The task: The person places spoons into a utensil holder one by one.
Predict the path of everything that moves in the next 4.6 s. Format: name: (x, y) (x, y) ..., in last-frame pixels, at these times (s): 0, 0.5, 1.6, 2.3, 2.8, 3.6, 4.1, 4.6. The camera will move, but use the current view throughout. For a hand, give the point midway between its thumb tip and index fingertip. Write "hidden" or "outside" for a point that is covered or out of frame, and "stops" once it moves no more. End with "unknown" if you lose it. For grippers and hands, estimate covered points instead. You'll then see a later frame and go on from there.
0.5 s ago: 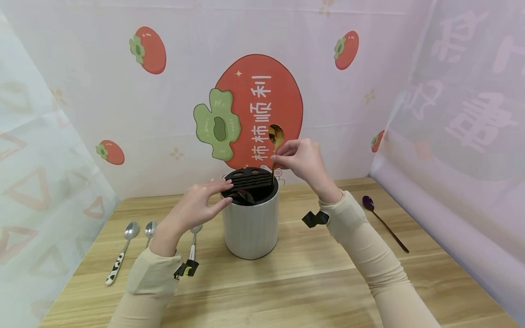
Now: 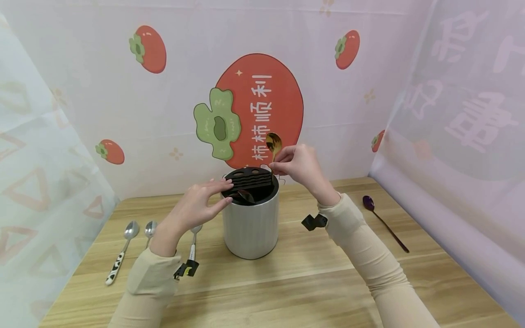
right hand: (271, 165) (272, 171) (308, 174) (322, 181) (333, 186) (350, 194) (361, 202) (371, 209)

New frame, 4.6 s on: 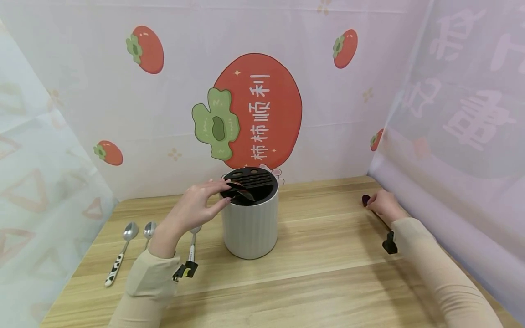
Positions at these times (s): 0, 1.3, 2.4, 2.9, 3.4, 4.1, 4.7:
purple long-handled spoon: (383, 221) (384, 222) (381, 225) (378, 222) (374, 218) (368, 213) (360, 208)
right hand: (370, 208) (382, 218) stops

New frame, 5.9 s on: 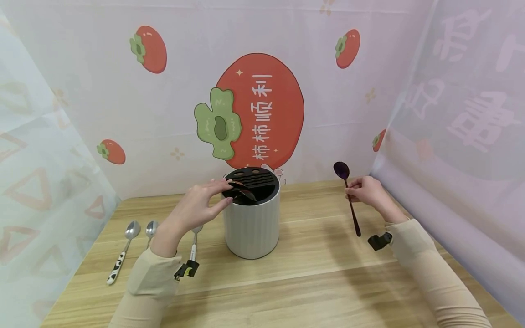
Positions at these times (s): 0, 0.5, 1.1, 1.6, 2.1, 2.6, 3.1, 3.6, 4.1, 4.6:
purple long-handled spoon: (350, 200) (345, 197) (332, 192) (321, 186) (311, 183) (300, 177) (290, 170) (286, 159) (279, 150) (270, 146)
right hand: (348, 190) (343, 187) (331, 182) (319, 177) (309, 172) (297, 167) (287, 161) (284, 150) (276, 140) (268, 137)

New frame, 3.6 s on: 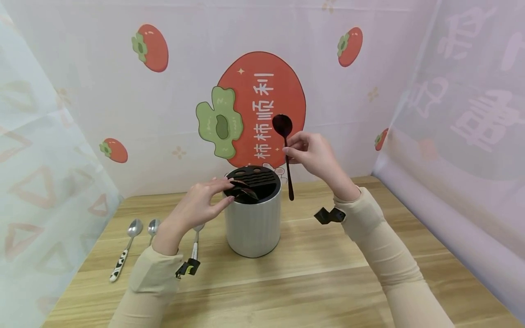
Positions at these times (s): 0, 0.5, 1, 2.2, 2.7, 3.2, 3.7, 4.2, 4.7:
purple long-handled spoon: (287, 159) (280, 149) (271, 145) (268, 158) (269, 165) (269, 170) (267, 172) (243, 185) (243, 185)
right hand: (285, 149) (277, 139) (269, 136) (267, 147) (268, 155) (268, 162) (272, 168) (280, 174) (280, 176)

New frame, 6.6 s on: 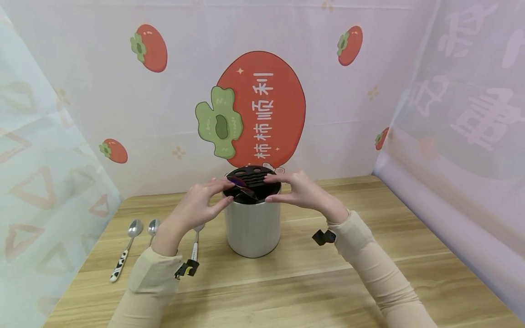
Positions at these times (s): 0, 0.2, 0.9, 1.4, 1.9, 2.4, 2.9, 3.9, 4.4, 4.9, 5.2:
left hand: (233, 194) (233, 194) (231, 193) (212, 197) (200, 208) (195, 221) (194, 228) (195, 241) stops

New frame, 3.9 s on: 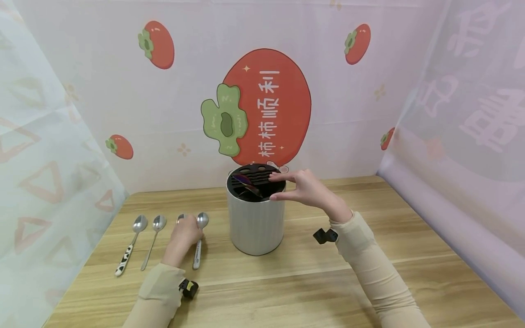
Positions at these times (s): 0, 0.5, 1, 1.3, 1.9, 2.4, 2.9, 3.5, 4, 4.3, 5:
steel spoon with white handle: (199, 241) (199, 241) (200, 241) (200, 243) (201, 242) (200, 239) (200, 234) (201, 223) (203, 215) (203, 210) (206, 200)
left hand: (199, 237) (198, 237) (199, 238) (200, 240) (199, 240) (197, 237) (198, 231) (201, 218) (201, 210) (202, 205) (203, 195)

